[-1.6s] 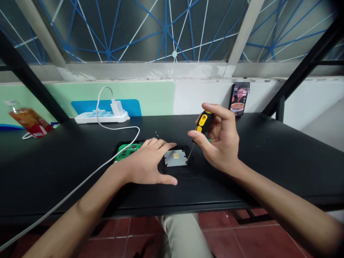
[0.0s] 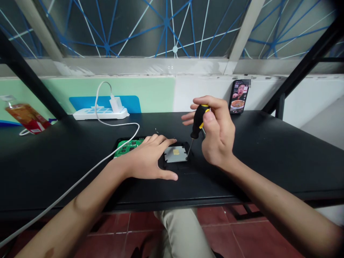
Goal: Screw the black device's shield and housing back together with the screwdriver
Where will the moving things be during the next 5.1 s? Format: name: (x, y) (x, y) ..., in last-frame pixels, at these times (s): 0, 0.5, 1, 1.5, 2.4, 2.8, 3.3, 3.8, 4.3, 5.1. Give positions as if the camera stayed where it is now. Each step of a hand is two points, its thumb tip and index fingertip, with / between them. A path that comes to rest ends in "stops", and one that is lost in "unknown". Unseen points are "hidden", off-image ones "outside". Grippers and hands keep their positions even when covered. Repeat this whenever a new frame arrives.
right hand: (205, 113)/(193, 102) (189, 122)/(195, 102) (198, 117)/(198, 93) (204, 116)/(196, 94) (191, 121)/(196, 99) (204, 118)/(199, 95) (207, 115)/(197, 96) (193, 121)/(196, 103) (198, 118)/(196, 103) (196, 120)/(198, 100)

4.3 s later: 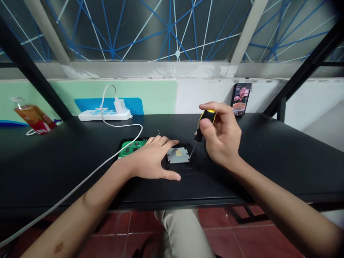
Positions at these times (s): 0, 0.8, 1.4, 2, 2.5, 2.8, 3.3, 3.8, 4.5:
black and yellow screwdriver: (201, 130) (200, 131) (202, 131) (202, 130) (208, 120) (202, 117) (195, 122) (198, 121) (192, 127)
left hand: (181, 179)/(180, 143) (182, 179)/(180, 143) (181, 179)/(179, 143) (181, 178)/(179, 143) (180, 167)/(178, 140) (168, 146)/(170, 140) (174, 185)/(174, 140) (172, 186)/(171, 143) (173, 183)/(169, 148)
right hand: (201, 121)/(199, 106) (198, 123)/(201, 104) (196, 120)/(202, 107) (195, 121)/(202, 106) (209, 111)/(218, 95) (201, 115)/(212, 101) (194, 120)/(203, 107) (197, 118)/(207, 105) (195, 116)/(202, 108)

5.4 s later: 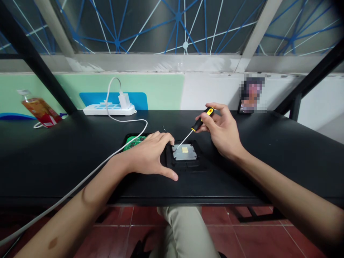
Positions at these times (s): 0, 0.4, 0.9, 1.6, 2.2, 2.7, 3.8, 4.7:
black and yellow screwdriver: (196, 126) (196, 126) (196, 126) (196, 126) (188, 122) (178, 121) (183, 123) (183, 122)
left hand: (179, 181)/(174, 148) (178, 181)/(173, 153) (177, 181)/(174, 155) (173, 179)/(174, 155) (175, 179)/(172, 151) (180, 174)/(177, 145) (180, 176)/(179, 137) (181, 176)/(179, 138)
right hand: (200, 113)/(206, 106) (201, 113)/(206, 106) (201, 113)/(207, 106) (200, 113)/(206, 106) (189, 115)/(189, 89) (172, 118)/(171, 96) (192, 114)/(181, 94) (188, 118)/(185, 86)

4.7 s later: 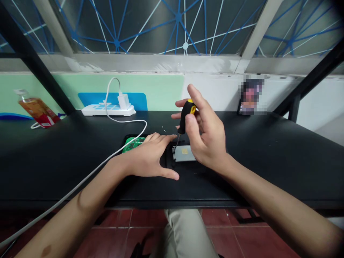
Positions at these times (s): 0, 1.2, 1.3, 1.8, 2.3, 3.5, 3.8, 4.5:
right hand: (188, 119)/(185, 86) (188, 118)/(185, 88) (184, 118)/(184, 88) (192, 117)/(188, 86) (184, 121)/(180, 97) (188, 119)/(183, 94) (178, 121)/(181, 96) (177, 122)/(181, 98)

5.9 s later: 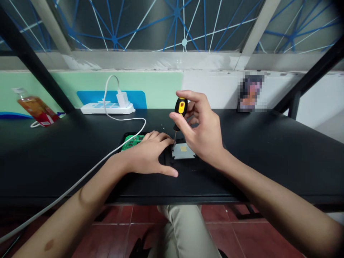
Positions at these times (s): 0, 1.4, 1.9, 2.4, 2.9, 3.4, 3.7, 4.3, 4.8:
black and yellow screwdriver: hidden (201, 120) (206, 118) (209, 119) (212, 119) (216, 120) stops
black cover with metal shield: (183, 152) (183, 152) (183, 153) (196, 155) (209, 153) stops
green circuit board: (132, 143) (132, 143) (132, 143) (132, 143) (132, 143) (149, 147) (141, 149) (163, 154) (177, 151)
black plastic housing base: (131, 144) (131, 144) (131, 144) (131, 144) (131, 144) (151, 149) (142, 151) (163, 155) (177, 152)
left hand: (179, 175)/(178, 145) (178, 176)/(177, 146) (177, 178)/(177, 144) (193, 183)/(189, 145) (208, 180)/(200, 144) (163, 162)/(160, 130) (144, 168)/(148, 132) (169, 179)/(171, 137) (184, 182)/(181, 134)
right hand: (174, 114)/(175, 94) (195, 124)/(196, 119) (201, 124)/(202, 119) (201, 119)/(206, 115) (201, 115)/(204, 112) (199, 116)/(201, 113) (192, 120)/(194, 117) (189, 121)/(188, 118) (188, 121)/(188, 117)

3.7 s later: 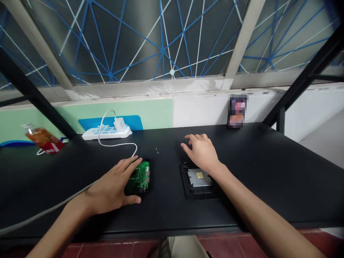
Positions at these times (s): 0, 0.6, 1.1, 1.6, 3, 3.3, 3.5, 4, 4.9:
green circuit board: (137, 177) (156, 183) (169, 181) (167, 180) (166, 179) (166, 179) (166, 179) (166, 178) (165, 170)
black plastic housing base: (138, 180) (156, 186) (168, 183) (166, 182) stops
left hand: (140, 197)/(143, 160) (162, 209)/(164, 164) (176, 213)/(173, 161) (160, 207)/(161, 161) (158, 201)/(160, 160) (157, 201)/(159, 161) (157, 201)/(160, 161) (158, 203)/(159, 160) (159, 205)/(150, 150)
right hand: (184, 144)/(186, 139) (180, 145)/(180, 141) (180, 146)/(180, 141) (181, 145)/(182, 141) (180, 210)/(180, 177) (181, 205)/(183, 179) (181, 205)/(182, 178) (181, 205)/(178, 174) (183, 175)/(173, 155)

